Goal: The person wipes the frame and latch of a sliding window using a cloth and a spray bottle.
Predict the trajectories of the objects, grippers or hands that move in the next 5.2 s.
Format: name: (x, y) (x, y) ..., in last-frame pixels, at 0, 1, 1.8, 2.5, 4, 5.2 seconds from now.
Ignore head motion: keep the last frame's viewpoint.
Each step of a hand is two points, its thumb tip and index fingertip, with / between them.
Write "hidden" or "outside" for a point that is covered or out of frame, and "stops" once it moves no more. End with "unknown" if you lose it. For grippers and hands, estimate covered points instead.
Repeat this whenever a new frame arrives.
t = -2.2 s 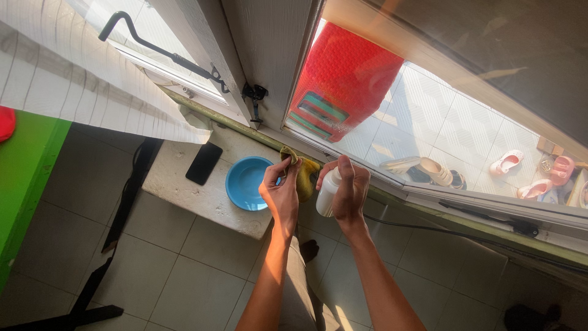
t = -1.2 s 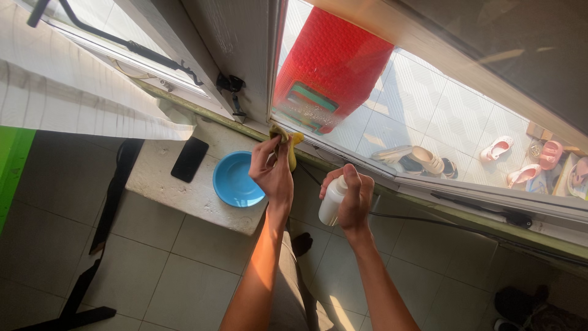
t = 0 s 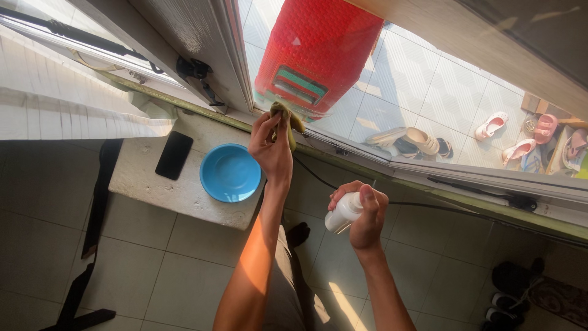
yellow cleaning cloth: (287, 120) (292, 113) (279, 115) (268, 117) (327, 126) (293, 126)
white spray bottle: (345, 212) (338, 215) (344, 215) (345, 214) (386, 227) (360, 237)
left hand: (283, 118)/(280, 112) (300, 117)/(297, 110) (278, 114)/(274, 106) (264, 116)/(256, 106) (319, 117)/(319, 109) (292, 125)/(286, 118)
right hand: (367, 186)/(337, 201) (360, 191)/(331, 203) (380, 200)/(342, 205) (384, 196)/(343, 202) (448, 209)/(382, 208) (396, 223)/(355, 225)

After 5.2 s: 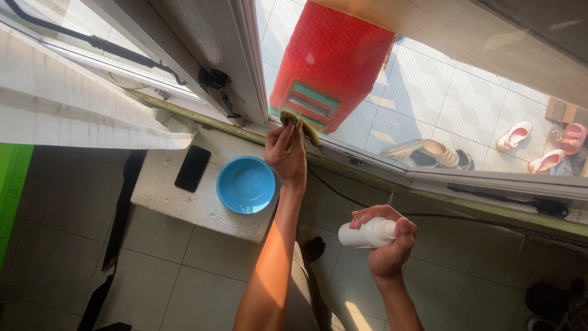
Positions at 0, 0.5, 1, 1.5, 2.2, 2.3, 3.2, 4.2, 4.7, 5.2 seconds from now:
yellow cleaning cloth: (299, 128) (355, 147) (290, 128) (356, 151) (293, 125) (315, 138) (421, 173) (384, 167) (416, 179) (405, 166)
white spray bottle: (367, 234) (384, 234) (385, 234) (382, 232) (388, 229) (397, 231) (423, 247) (439, 257) (445, 258) (432, 250)
left hand: (298, 127)/(292, 120) (360, 154)/(363, 150) (287, 126)/(283, 119) (364, 157)/(365, 152) (295, 124)/(290, 117) (309, 129)/(303, 121) (421, 179)/(436, 174) (390, 171)/(390, 169) (403, 170)/(409, 164) (404, 163)/(404, 160)
right hand: (403, 218)/(362, 223) (429, 221)/(383, 224) (425, 223)/(381, 226) (422, 220)/(379, 222) (428, 216)/(383, 219) (440, 217)/(396, 219) (472, 241)/(427, 236) (483, 255)/(434, 249) (493, 260)/(440, 249) (479, 249)/(430, 242)

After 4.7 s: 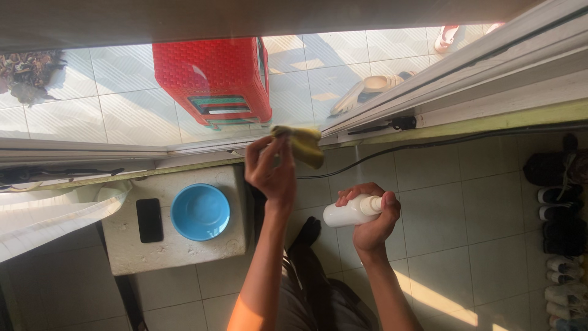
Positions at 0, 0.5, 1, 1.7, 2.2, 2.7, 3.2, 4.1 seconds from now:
yellow cleaning cloth: (300, 143) (273, 139) (284, 141) (287, 136) (313, 136) (328, 136) (309, 130) (340, 127)
white spray bottle: (351, 211) (338, 207) (341, 207) (350, 210) (366, 212) (365, 215) (362, 218) (360, 220)
left hand: (286, 139)/(282, 134) (273, 136)/(267, 134) (272, 140)/(267, 136) (293, 138)/(291, 138) (319, 140)/(318, 136) (326, 135)/(328, 128) (312, 135)/(315, 131) (340, 137)/(344, 129)
right hand: (390, 193)/(350, 202) (376, 188)/(338, 199) (384, 186)/(343, 196) (393, 191)/(351, 200) (409, 197)/(367, 203) (409, 201)/(365, 206) (403, 203)/(360, 206) (401, 206)/(359, 208)

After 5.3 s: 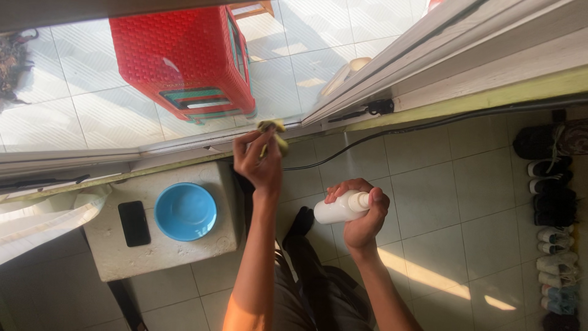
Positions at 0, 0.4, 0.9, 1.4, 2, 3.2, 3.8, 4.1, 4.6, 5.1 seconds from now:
yellow cleaning cloth: (273, 133) (286, 126) (246, 131) (316, 121) (370, 313) outside outside outside outside (178, 330)
white spray bottle: (342, 208) (341, 207) (335, 212) (355, 226) outside outside outside outside outside outside
left hand: (271, 133)/(270, 129) (290, 132)/(293, 126) (249, 134)/(245, 128) (324, 125)/(332, 117) (358, 298)/(363, 301) outside outside outside outside (139, 313)/(185, 314)
right hand: (376, 189)/(339, 198) (377, 187)/(340, 196) (379, 188)/(335, 199) (413, 201)/(357, 209) (435, 310)/(389, 255) outside outside outside/(294, 321) outside/(211, 319) outside

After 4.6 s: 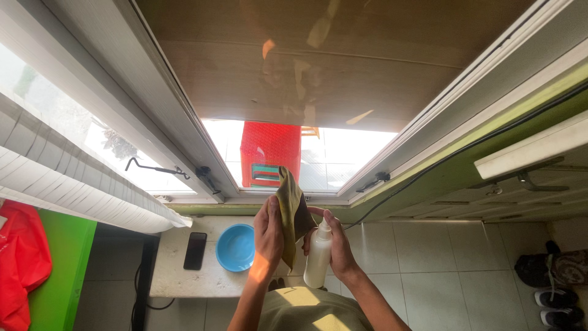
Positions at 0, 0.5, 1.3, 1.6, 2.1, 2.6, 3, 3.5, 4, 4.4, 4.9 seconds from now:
yellow cleaning cloth: (292, 211) (276, 233) (302, 234) (308, 237) (319, 211) (330, 215) (311, 175) (336, 153) (344, 161) (349, 154) (342, 162)
white spray bottle: (318, 256) (297, 254) (311, 268) (317, 266) (333, 242) (341, 243) (341, 222) (342, 208) (343, 207) stops
left hand: (272, 199)/(289, 196) (265, 215)/(279, 229) (302, 249)/(306, 244) (306, 250)/(314, 231) (323, 214)/(322, 206) (330, 219)/(331, 206) (311, 174)/(306, 163) (333, 161)/(337, 150) (340, 170)/(344, 157) (345, 165)/(350, 149) (339, 172)/(345, 157)
right hand: (327, 212)/(305, 211) (299, 225)/(282, 226) (322, 248)/(312, 232) (327, 240)/(312, 233) (331, 216)/(319, 224) (348, 201)/(330, 216) (357, 191)/(337, 198) (364, 189)/(344, 193) (363, 188)/(343, 194) (364, 186)/(344, 192) (368, 187)/(348, 192)

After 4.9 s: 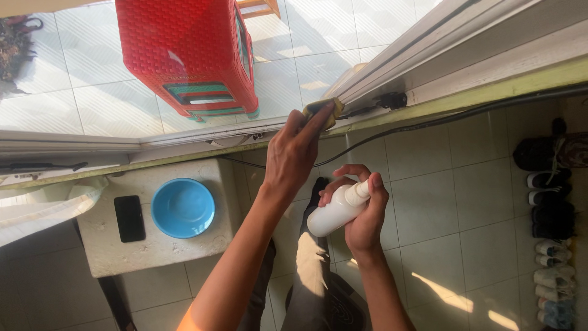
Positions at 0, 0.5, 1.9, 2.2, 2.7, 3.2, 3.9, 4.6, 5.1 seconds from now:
yellow cleaning cloth: (324, 112) (336, 103) (288, 155) (286, 155) (232, 162) (172, 146) (191, 136) (275, 107) (275, 108)
white spray bottle: (337, 209) (338, 205) (336, 199) (332, 198) (318, 193) (300, 186) (300, 179) (319, 179) (322, 186)
left hand: (319, 130)/(331, 104) (325, 122)/(340, 95) (290, 142)/(284, 126) (284, 140)/(280, 125) (217, 156)/(208, 146) (154, 152)/(145, 142) (183, 129)/(176, 119) (295, 121)/(294, 107) (284, 115)/(263, 104)
right hand: (380, 173)/(338, 174) (381, 171)/(337, 172) (373, 168)/(336, 170) (367, 169)/(329, 188) (357, 156)/(318, 177) (339, 143)/(300, 168) (345, 137)/(302, 161) (372, 141)/(321, 163) (374, 152)/(322, 168)

